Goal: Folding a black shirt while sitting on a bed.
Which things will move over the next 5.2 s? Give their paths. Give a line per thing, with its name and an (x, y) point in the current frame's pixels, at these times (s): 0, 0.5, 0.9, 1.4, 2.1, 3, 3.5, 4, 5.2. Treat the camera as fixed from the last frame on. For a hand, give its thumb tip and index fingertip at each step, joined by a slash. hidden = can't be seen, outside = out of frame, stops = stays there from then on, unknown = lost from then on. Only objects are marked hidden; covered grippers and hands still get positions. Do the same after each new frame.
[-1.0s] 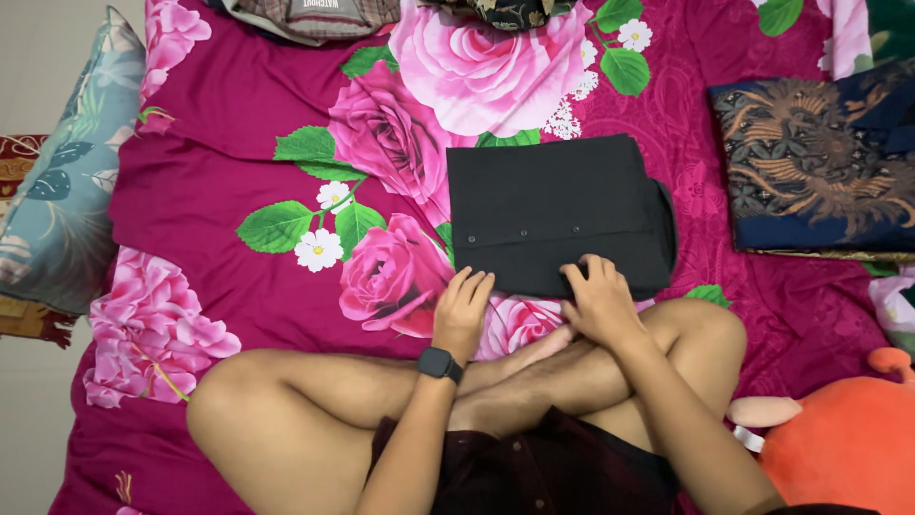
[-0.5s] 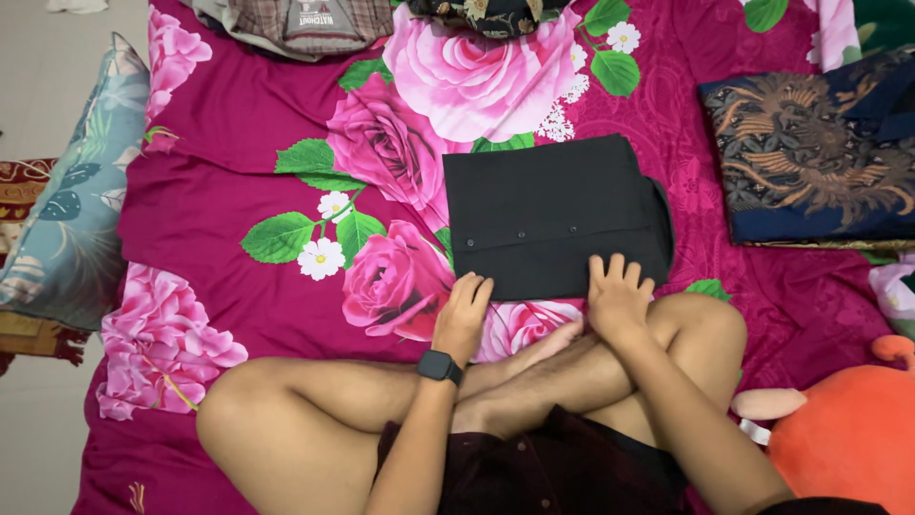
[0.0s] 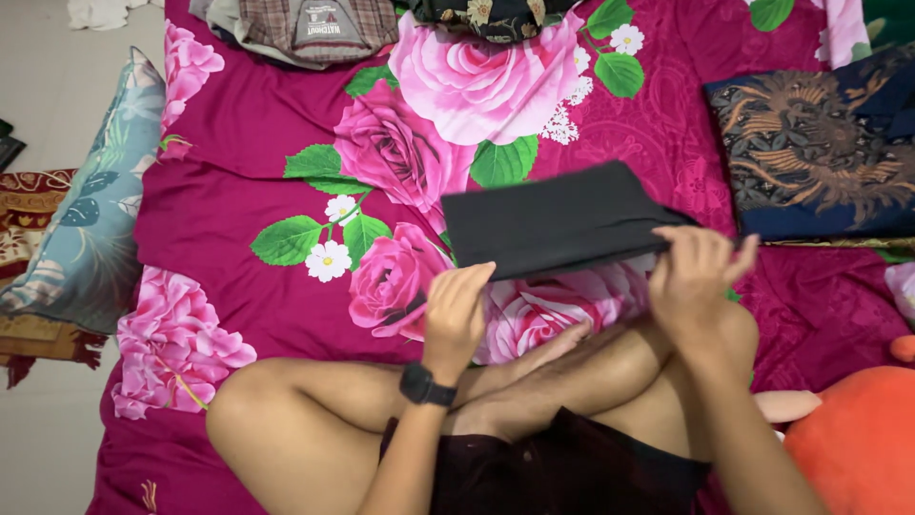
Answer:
folded black shirt: (568, 223) (537, 263) (524, 253) (524, 253) (524, 253) (524, 253) (524, 252) (520, 255) (817, 116)
left hand: (477, 291)/(489, 266) (433, 187)/(426, 172) (493, 225)/(488, 190) (501, 217)/(487, 168) (479, 220)/(463, 189) (490, 316)/(475, 305) (442, 332)/(421, 310) (441, 279)/(432, 274) (713, 123)/(705, 105)
right hand: (665, 253)/(661, 236) (617, 155)/(624, 151) (519, 218)/(511, 190) (513, 211)/(506, 172) (522, 211)/(525, 182) (514, 313)/(531, 305) (613, 306)/(631, 288) (603, 229)/(595, 230) outside

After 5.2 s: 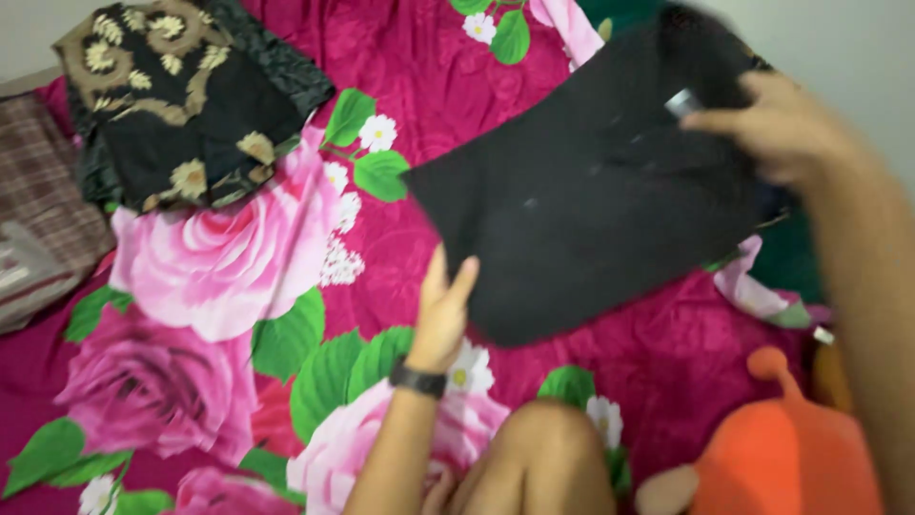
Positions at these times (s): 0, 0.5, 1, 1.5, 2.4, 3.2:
folded black shirt: (586, 193) (627, 152) stops
left hand: (472, 259)/(465, 225) (522, 267)/(484, 234) (398, 382)/(379, 347) outside outside (169, 488)/(119, 461)
right hand: (689, 124)/(699, 107) (529, 205)/(543, 162) (512, 294)/(516, 252) (480, 438)/(502, 403) (511, 318)/(561, 232) (363, 274)/(363, 220)

